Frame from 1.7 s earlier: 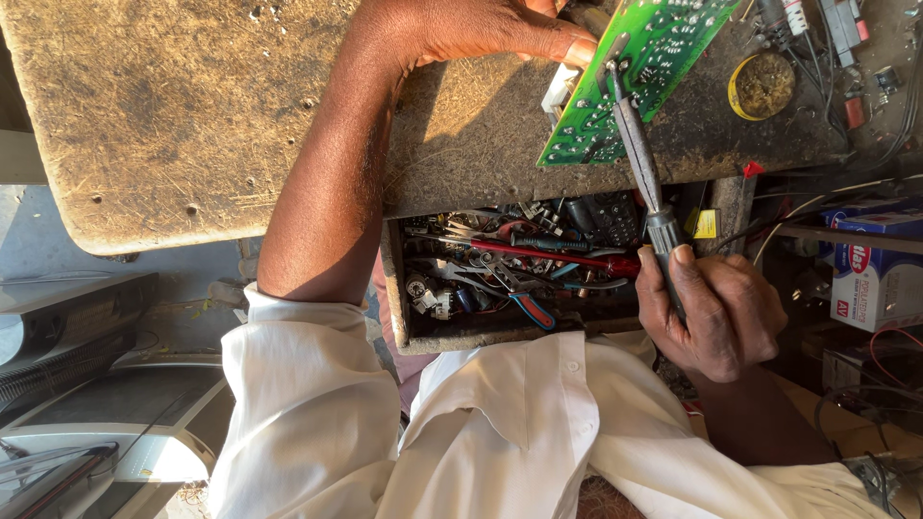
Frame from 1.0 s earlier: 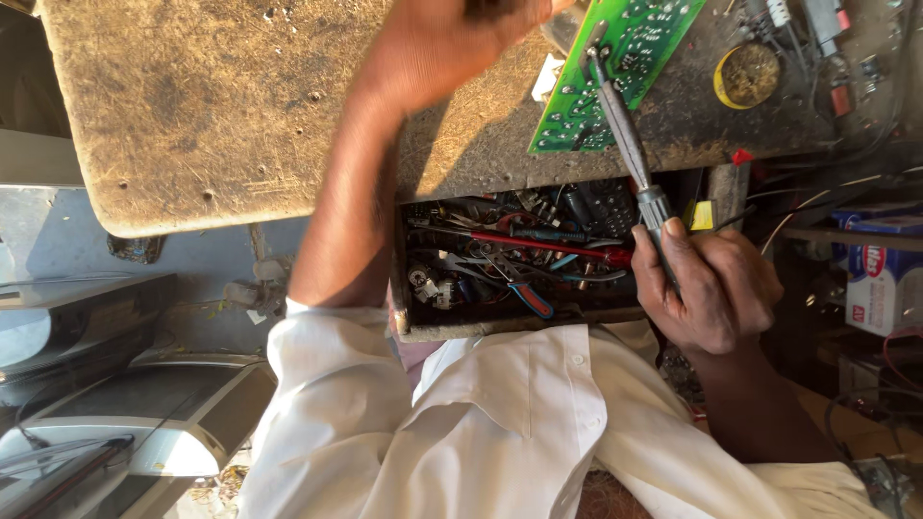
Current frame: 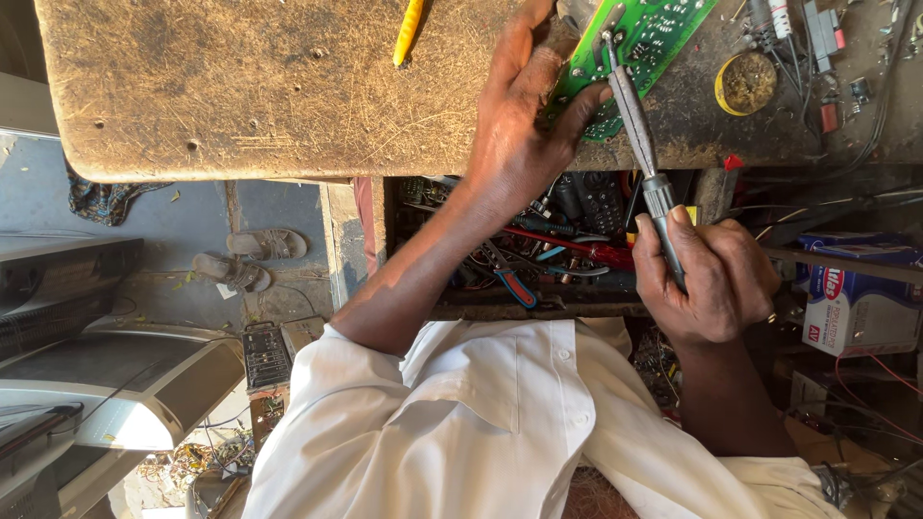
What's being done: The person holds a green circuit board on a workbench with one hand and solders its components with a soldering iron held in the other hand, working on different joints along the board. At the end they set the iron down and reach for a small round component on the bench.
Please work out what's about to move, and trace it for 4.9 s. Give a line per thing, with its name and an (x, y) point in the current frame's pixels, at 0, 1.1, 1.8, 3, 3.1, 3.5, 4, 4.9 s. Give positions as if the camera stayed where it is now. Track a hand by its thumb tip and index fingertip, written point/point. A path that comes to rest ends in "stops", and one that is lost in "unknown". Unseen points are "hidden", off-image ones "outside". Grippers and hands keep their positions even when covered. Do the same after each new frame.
green circuit board: (635, 58) (637, 23) (635, 27) (625, 35) (626, 31) stops
soldering iron with dark handle: (652, 174) (655, 153) (658, 156) (665, 143) (663, 140) (661, 141) stops
left hand: (603, 93)/(582, 48) (604, 64)/(578, 4) (601, 73)/(579, 18) outside outside outside outside outside
right hand: (646, 222)/(676, 211) (648, 201)/(676, 185) (654, 208)/(682, 190) (658, 195)/(691, 174) (657, 194)/(690, 170) (655, 191)/(688, 171) (653, 193)/(685, 170) (649, 190)/(680, 172)

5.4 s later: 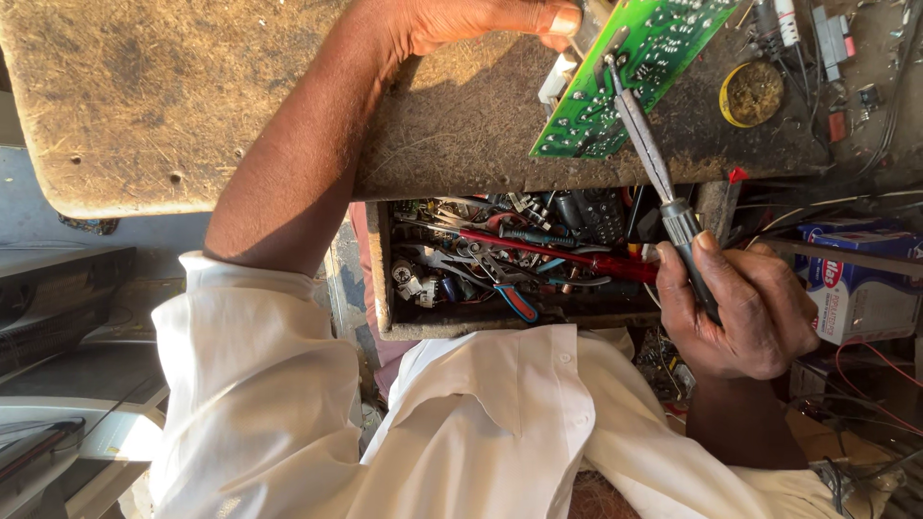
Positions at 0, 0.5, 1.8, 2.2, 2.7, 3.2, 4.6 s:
green circuit board: (630, 72) (630, 70) (627, 69) (639, 75) (648, 93) (651, 89) (656, 75)
soldering iron with dark handle: (671, 200) (669, 200) (659, 201) (678, 207) (691, 224) (695, 218) (695, 211)
left hand: (570, 25)/(568, 19) (591, 50)/(583, 32) (571, 28)/(572, 22) (567, 98)/(571, 17) (629, 142)/(577, 50) (634, 127)/(581, 31) (629, 120)/(614, 29)
right hand: (663, 249)/(699, 240) (662, 253)/(697, 238) (654, 256)/(685, 238) (674, 259)/(706, 247) (691, 273)/(724, 265) (694, 269)/(726, 259) (696, 264)/(722, 252)

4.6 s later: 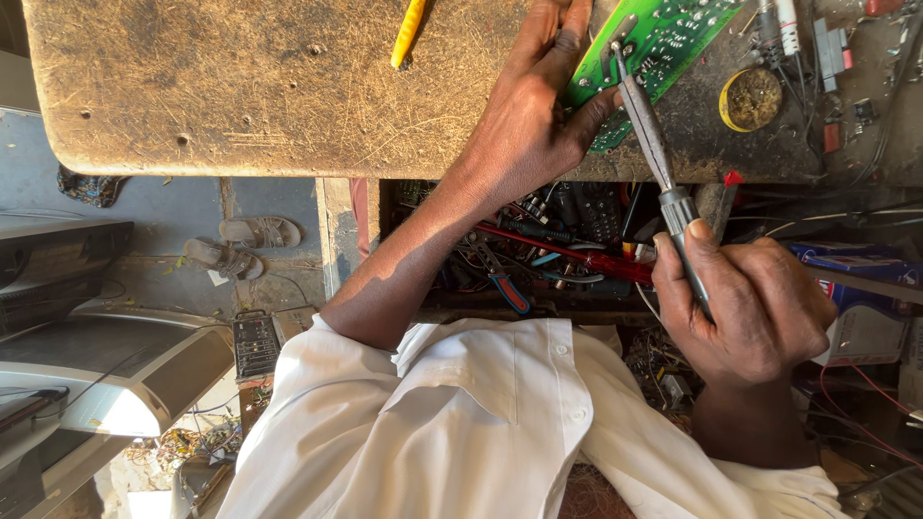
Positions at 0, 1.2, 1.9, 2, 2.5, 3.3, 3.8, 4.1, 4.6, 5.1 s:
green circuit board: (643, 59) (622, 70) (623, 64) (621, 66) (622, 64) (617, 68) (618, 70) (617, 72) (613, 67) (584, 114)
soldering iron with dark handle: (671, 189) (674, 192) (659, 192) (663, 191) (672, 188) (653, 197) (619, 206) (612, 205) (648, 190) (758, 240)
left hand: (616, 103)/(605, 11) (603, 115)/(564, 6) (604, 116)/(564, 2) (604, 117)/(563, 2) (604, 118)/(564, 4) (603, 123)/(562, 3) (601, 124)/(572, 12) (597, 124)/(571, 11) (596, 124)/outside (588, 124)/(568, 91)
right hand: (670, 242)/(693, 227) (677, 246)/(710, 231) (654, 242)/(687, 231) (659, 237)/(698, 228) (675, 227)/(716, 219) (657, 249)/(672, 234) (607, 252)/(632, 240) (601, 248)/(627, 240) (663, 244)/(698, 228) (817, 260)/(796, 274)

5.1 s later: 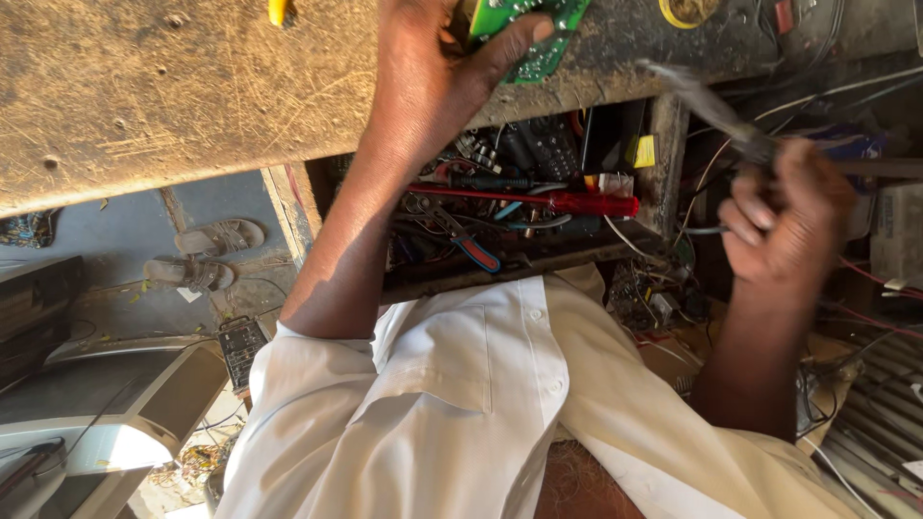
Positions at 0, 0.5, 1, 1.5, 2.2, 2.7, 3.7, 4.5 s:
green circuit board: (534, 22) (533, 34) outside outside outside outside stops
soldering iron with dark handle: (743, 134) (733, 145) (754, 96) (673, 53) (632, 75) (612, 91) (604, 97) (609, 87)
left hand: (541, 33)/outside (542, 35)/(512, 3) (549, 21)/outside (544, 18)/outside (540, 21)/outside (547, 24)/outside (549, 27)/outside (550, 26)/outside
right hand: (808, 143)/(786, 164) (776, 153)/(758, 170) (817, 138)/(825, 136) (716, 103)/(755, 84) (656, 139)/(691, 115) (624, 161)/(665, 142) (604, 166)/(653, 148) (608, 157)/(662, 135)

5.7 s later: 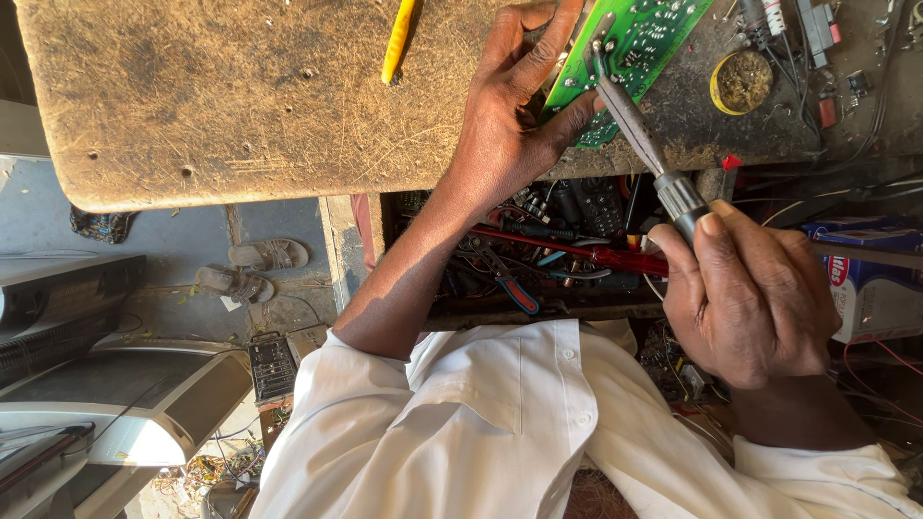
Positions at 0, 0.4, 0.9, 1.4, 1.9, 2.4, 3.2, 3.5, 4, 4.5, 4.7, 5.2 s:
soldering iron with dark handle: (665, 174) (670, 171) (676, 168) (687, 159) (689, 155) (687, 152) (692, 170) (690, 152) (690, 144) stops
left hand: (604, 106)/(582, 11) (604, 105)/(583, 2) (598, 100)/(568, 9) (605, 96)/outside (605, 91)/outside (605, 91)/outside (595, 37)/(569, 38) (595, 25)/(584, 28) (592, 26)/(555, 26) (582, 15)/(578, 11) (571, 5)/outside (562, 1)/(573, 1)
right hand: (662, 238)/(706, 215) (671, 236)/(715, 211) (675, 227)/(729, 207) (687, 216)/(741, 194) (683, 210)/(743, 188) (687, 209)/(744, 183) (695, 219)/(753, 204) (695, 207)/(751, 183) (698, 198)/(748, 174) stops

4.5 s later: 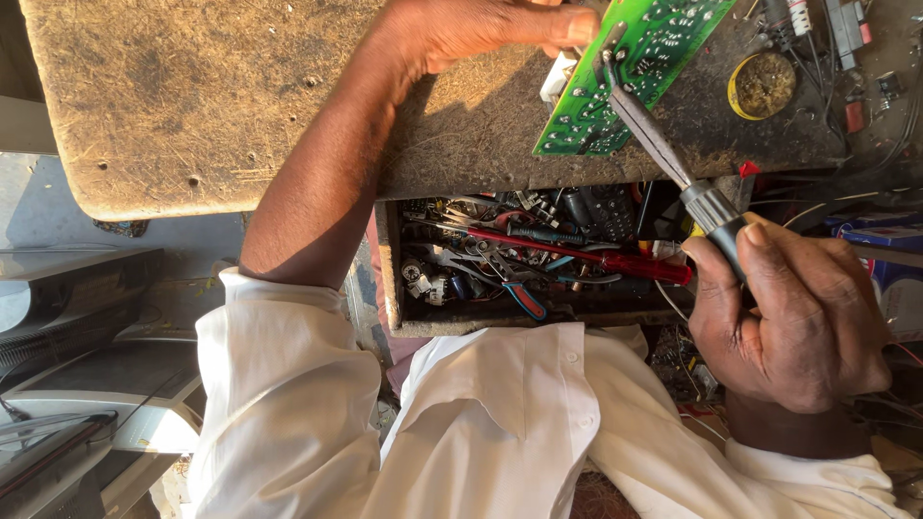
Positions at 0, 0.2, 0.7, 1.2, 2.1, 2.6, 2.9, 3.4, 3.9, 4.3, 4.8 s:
soldering iron with dark handle: (689, 186) (689, 187) (689, 185) (691, 185) (687, 186) (670, 197) (674, 197) (682, 193) (684, 193) (691, 189) (697, 188)
left hand: (581, 41)/(580, 31) (571, 28)/(579, 17) (562, 23)/(576, 18) (571, 17)/(575, 20) (585, 49)/(539, 40) (583, 54)/(535, 38) (587, 54)/(535, 36) (584, 56)/(521, 40) (584, 56)/(573, 19) (577, 44)/(542, 37) (570, 60)/(556, 40)
right hand: (697, 241)/(750, 224) (699, 242)/(751, 225) (701, 239)/(752, 222) (701, 240)/(754, 224) (693, 241)/(746, 228) (668, 244)/(721, 241) (670, 245)/(723, 240) (676, 246)/(736, 238) (680, 243)/(735, 238) (694, 242)/(752, 230) (708, 238)/(764, 226)

